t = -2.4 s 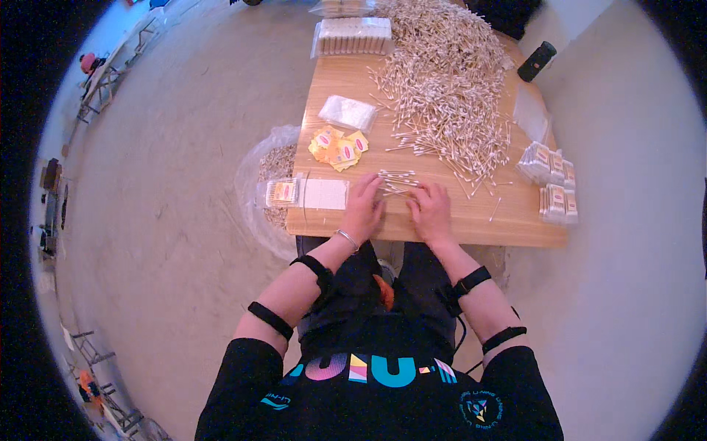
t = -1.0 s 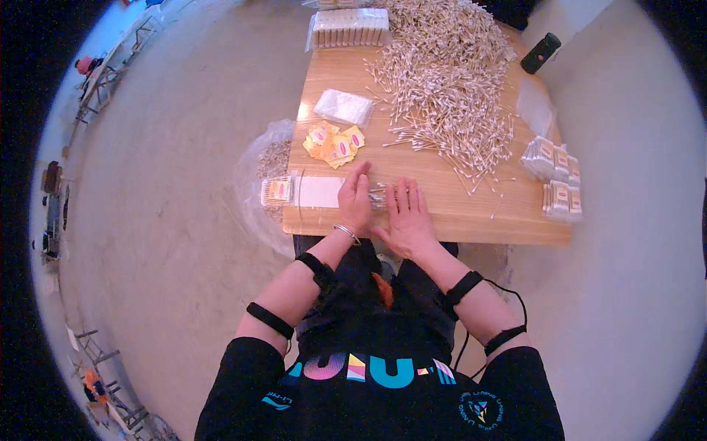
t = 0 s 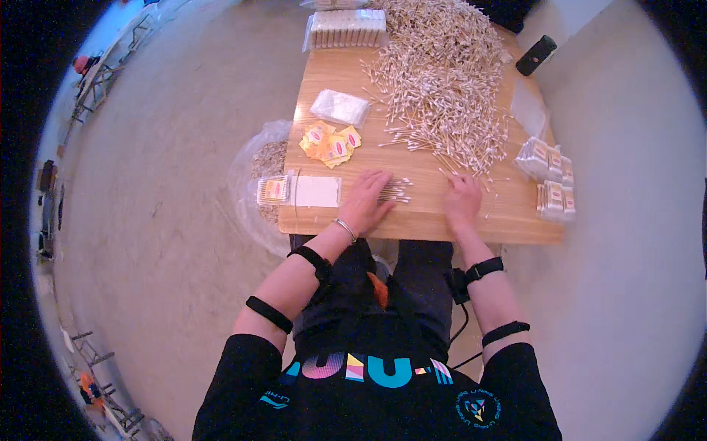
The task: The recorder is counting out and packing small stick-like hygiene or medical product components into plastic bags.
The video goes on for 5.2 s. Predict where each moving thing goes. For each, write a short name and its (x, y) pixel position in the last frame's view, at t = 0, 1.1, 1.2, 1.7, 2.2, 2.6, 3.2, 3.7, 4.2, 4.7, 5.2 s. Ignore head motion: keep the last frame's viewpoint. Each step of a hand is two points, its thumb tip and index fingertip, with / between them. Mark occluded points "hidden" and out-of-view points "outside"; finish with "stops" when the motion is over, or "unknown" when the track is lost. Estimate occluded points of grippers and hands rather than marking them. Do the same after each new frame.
bunch of cotton swabs: (393, 190) (381, 188) (378, 188) (379, 194) (379, 191) stops
left hand: (390, 202)/(388, 173) (360, 168)/(366, 157) (357, 168)/(363, 156) (356, 167)/(364, 157) (359, 167)/(367, 157) (357, 169)/(364, 158) (357, 168)/(365, 158) (370, 197)/(371, 179) (378, 229)/(378, 200) (380, 228)/(375, 196) (379, 222)/(374, 190)
right hand: (449, 186)/(449, 179) (395, 175)/(398, 158) (391, 179)/(390, 162) (378, 205)/(387, 168) (395, 176)/(404, 154) (381, 201)/(395, 171) (373, 210)/(389, 175) (369, 217)/(388, 174) (370, 215)/(388, 173) stops

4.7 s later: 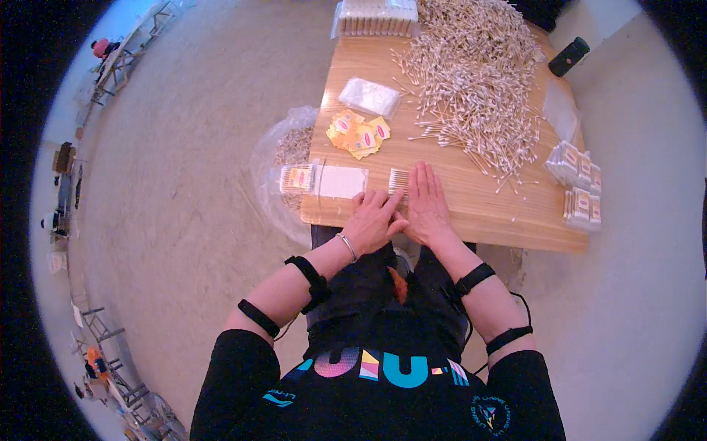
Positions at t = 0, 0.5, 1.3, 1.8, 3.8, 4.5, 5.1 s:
bunch of cotton swabs: (401, 184) (402, 184) (402, 185) (402, 185) (328, 180) (321, 177) hidden
left hand: (404, 224)/(402, 190) (404, 217)/(401, 185) (407, 209)/(399, 179) (401, 204)/(398, 178) (290, 167)/(283, 155) (294, 161)/(302, 154) (289, 158)/(303, 150)
right hand: (396, 211)/(416, 169) (400, 211)/(416, 169) (402, 207)/(416, 168) (398, 207)/(416, 169) (323, 199)/(349, 163) (311, 202)/(332, 165) (314, 171)/(331, 145)

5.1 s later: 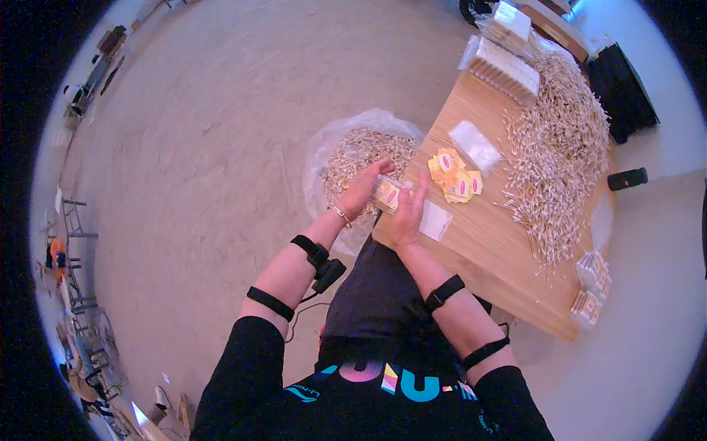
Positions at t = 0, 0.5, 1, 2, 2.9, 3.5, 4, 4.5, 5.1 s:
bunch of cotton swabs: hidden hidden hidden (492, 226) (483, 232) (483, 237) (483, 238) stops
left hand: (377, 165)/(389, 161) (379, 168)/(375, 157) (471, 245)/(484, 227) (476, 244)/(482, 235) (473, 237)/(479, 223) (474, 237)/(479, 222) (477, 234)/(477, 226) (474, 234)/(479, 223) (463, 243)/(478, 236)
right hand: (400, 191)/(421, 173) (436, 196)/(458, 181) (521, 255)/(532, 250) (505, 235)/(511, 221) (501, 233)/(503, 229) (512, 237)/(513, 233) (511, 237)/(513, 235) (519, 233)/(521, 233) (512, 238)/(515, 237)

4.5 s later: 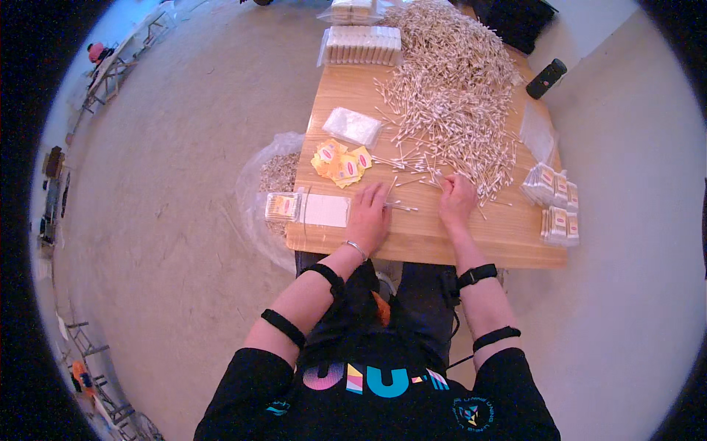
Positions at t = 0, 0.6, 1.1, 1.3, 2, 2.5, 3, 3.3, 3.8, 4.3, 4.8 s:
bunch of cotton swabs: (398, 205) (400, 211) (404, 206) (406, 201) (387, 210) (385, 215) (400, 207) (403, 210) (400, 209) (379, 208) (380, 206)
left hand: (388, 206)/(388, 193) (384, 219)/(394, 206) (393, 213)/(397, 190) (393, 211)/(396, 190) (378, 206)/(379, 183) (368, 203)/(370, 179) (396, 218)/(394, 192) (398, 223)/(396, 194) (394, 217)/(389, 187) (365, 194)/(365, 176) (360, 192)/(363, 179)
right hand: (442, 183)/(445, 182) (436, 191)/(440, 189) (427, 205)/(431, 191) (435, 204)/(436, 196) (387, 219)/(404, 191) (381, 230)/(400, 196) (441, 206)/(452, 189) (442, 200)/(442, 195) (421, 196)/(424, 181) (380, 220)/(397, 189) (379, 219)/(398, 190)

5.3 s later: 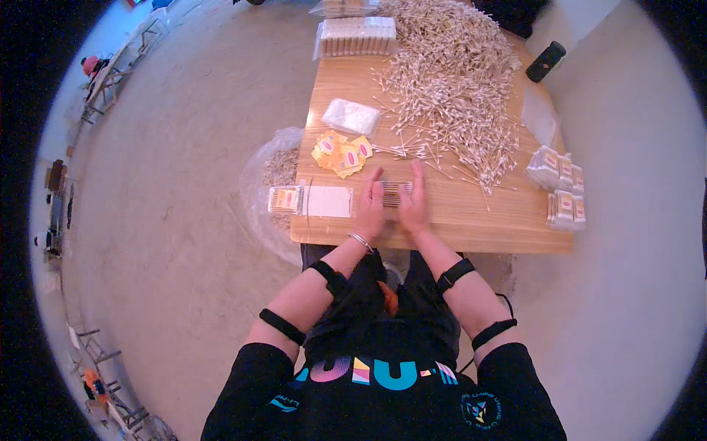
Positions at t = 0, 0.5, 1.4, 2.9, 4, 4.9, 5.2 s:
left hand: (373, 180)/(374, 167) (366, 176)/(371, 164) (365, 176)/(372, 165) (366, 176)/(373, 165) (386, 232)/(385, 204) (390, 228)/(383, 200) (391, 222)/(384, 195)
right hand: (402, 186)/(415, 163) (380, 219)/(392, 182) (398, 185)/(407, 161) (376, 223)/(393, 184) (383, 227)/(394, 183) (383, 224)/(394, 184) (385, 221)/(394, 183)

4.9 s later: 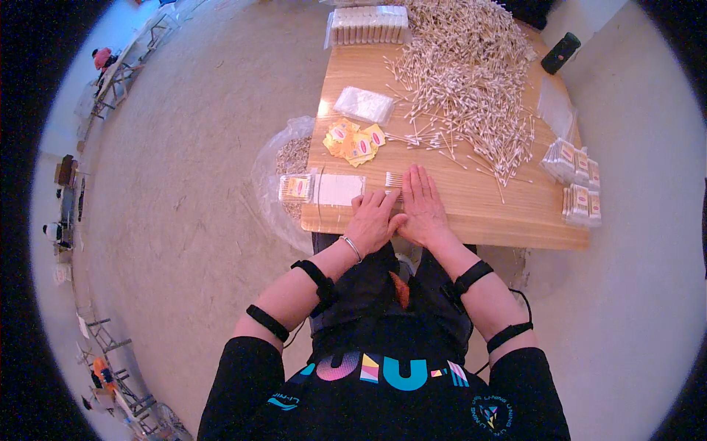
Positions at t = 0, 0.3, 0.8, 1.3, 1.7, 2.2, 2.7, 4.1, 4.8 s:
bunch of cotton swabs: (395, 185) (396, 186) (397, 186) (399, 186) (399, 192) (360, 190) (349, 190) (319, 187) hidden
left hand: (404, 218)/(398, 189) (405, 212)/(398, 184) (405, 208)/(397, 181) (394, 200)/(391, 176) (395, 197)/(392, 176) (346, 174)/(349, 162) (335, 173)/(341, 162) (292, 176)/(299, 168) (295, 170)/(307, 161)
right hand: (397, 214)/(409, 173) (399, 211)/(409, 173) (397, 212)/(409, 172) (396, 210)/(409, 172) (396, 212)/(410, 177) (357, 208)/(374, 177) unknown

